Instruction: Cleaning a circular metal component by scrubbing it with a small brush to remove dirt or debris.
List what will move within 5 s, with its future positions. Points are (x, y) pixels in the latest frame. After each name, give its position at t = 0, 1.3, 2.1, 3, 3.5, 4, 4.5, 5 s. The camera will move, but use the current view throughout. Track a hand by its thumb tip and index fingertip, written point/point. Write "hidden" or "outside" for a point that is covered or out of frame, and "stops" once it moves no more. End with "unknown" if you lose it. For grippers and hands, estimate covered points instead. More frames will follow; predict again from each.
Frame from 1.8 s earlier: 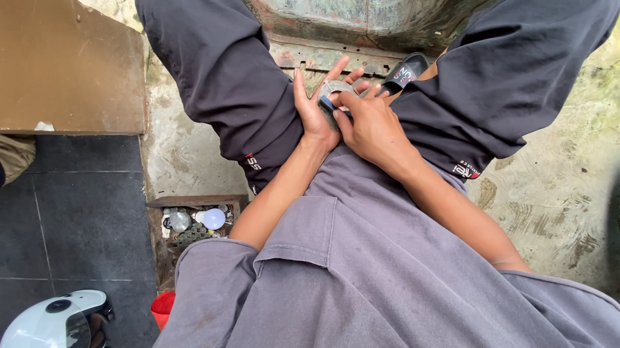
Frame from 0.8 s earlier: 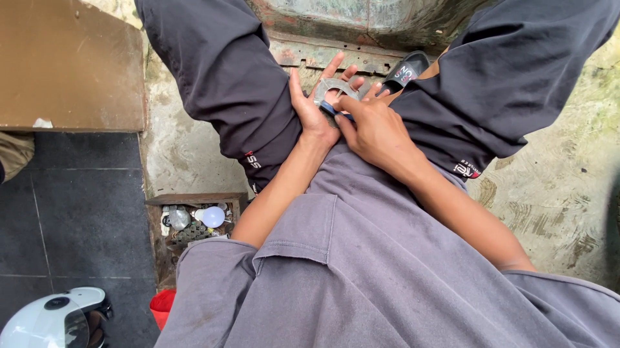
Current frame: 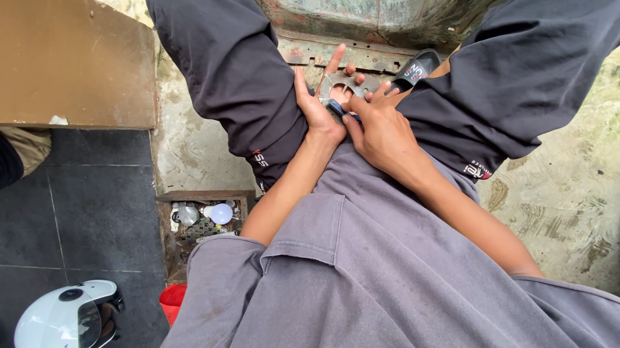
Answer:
small blue brush: (342, 110) (349, 122) (347, 119) (349, 117) (346, 111) (346, 113) (346, 118) (354, 115)
left hand: (299, 68)/(343, 45) (294, 70)/(338, 49) (293, 71)/(334, 59) (294, 71)/(335, 59) (296, 70)/(337, 60) (299, 70)/(342, 59) (299, 67)/(346, 55) (306, 61)/(356, 56)
right hand: (352, 124)/(351, 110) (361, 133)/(361, 123) (360, 129)/(359, 120) (360, 127)/(360, 116) (356, 124)/(355, 113) stops

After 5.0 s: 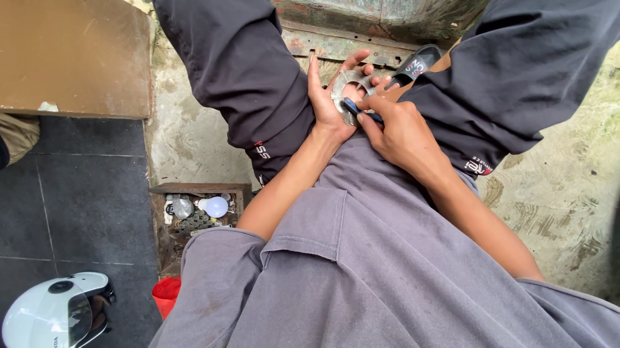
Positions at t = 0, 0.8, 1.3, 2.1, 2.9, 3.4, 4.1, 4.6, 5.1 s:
flat metal ring plate: (354, 96) (357, 104) (362, 107) (363, 106) (361, 108) (364, 108) stops
small blue brush: (360, 111) (360, 97) (373, 83) (370, 92) (367, 103) (370, 119) (369, 121) (372, 103) (371, 117)
left hand: (313, 55)/(364, 52) (324, 56)/(383, 55) (328, 58)/(387, 60) (332, 54)/(394, 59) (334, 56)/(397, 60) (337, 54)/(401, 60) stops
right hand: (365, 119)/(361, 108) (363, 105)/(361, 89) (372, 95)/(369, 83) (375, 104)/(367, 90) (374, 113)/(365, 98) (377, 126)/(370, 114) (377, 129)/(370, 118) (375, 114)/(365, 98) (375, 122)/(368, 111)

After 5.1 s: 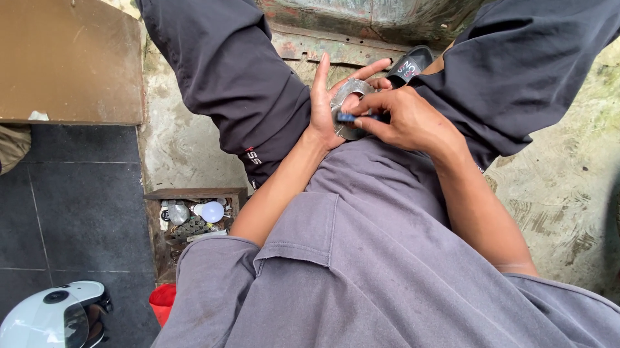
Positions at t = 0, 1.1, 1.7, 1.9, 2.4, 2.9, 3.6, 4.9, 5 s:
small blue brush: (357, 118) (361, 92) (351, 95) (349, 93) (346, 102) (360, 93) (355, 95) (353, 115) (354, 110)
left hand: (323, 58)/(386, 62) (317, 60)/(376, 57) (311, 60)/(371, 56) (313, 60)/(371, 56) (310, 58)/(371, 56) (315, 59)/(375, 58) (314, 58)/(374, 57) (316, 58)/(378, 60) (318, 59)/(380, 60)
right hand: (362, 123)/(354, 113) (358, 101)/(354, 88) (353, 103)/(350, 94) (353, 103)/(352, 93) (350, 107)/(345, 95) (360, 101)/(356, 92) (357, 102)/(356, 92) (355, 121)/(347, 109) (358, 117)/(351, 105)

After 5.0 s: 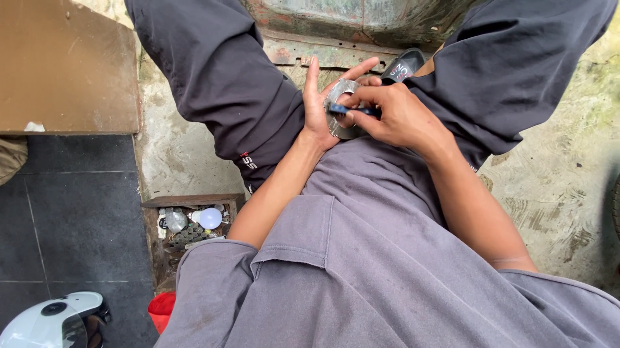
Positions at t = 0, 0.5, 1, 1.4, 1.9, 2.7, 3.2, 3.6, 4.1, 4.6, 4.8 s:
flat metal ring plate: (346, 109) (345, 109) (347, 109) (346, 110) (346, 110) (346, 110) (343, 110) (347, 110) (345, 109) (338, 98) (340, 98)
small blue brush: (351, 110) (351, 104) (351, 120) (351, 122) (351, 113) (349, 108) (350, 119) (361, 88) (351, 91) (350, 98) (353, 97)
left hand: (314, 60)/(376, 60) (313, 58)/(377, 59) (314, 58)/(379, 59) (315, 59)/(378, 61) (315, 60)/(377, 62) (313, 59)/(375, 61) (312, 62)/(371, 62) (319, 59)/(376, 61) (317, 60)/(369, 57) (296, 60)/(351, 40) (300, 61)/(353, 41)
right hand: (355, 118)/(347, 105) (357, 116)/(351, 101) (358, 127)/(351, 116) (359, 129)/(351, 118) (358, 122)/(351, 111) (354, 118)/(344, 106) (353, 126)/(346, 114) (360, 97)/(358, 86) (350, 100)/(352, 87) (331, 129)/(357, 76) (340, 117)/(356, 69)

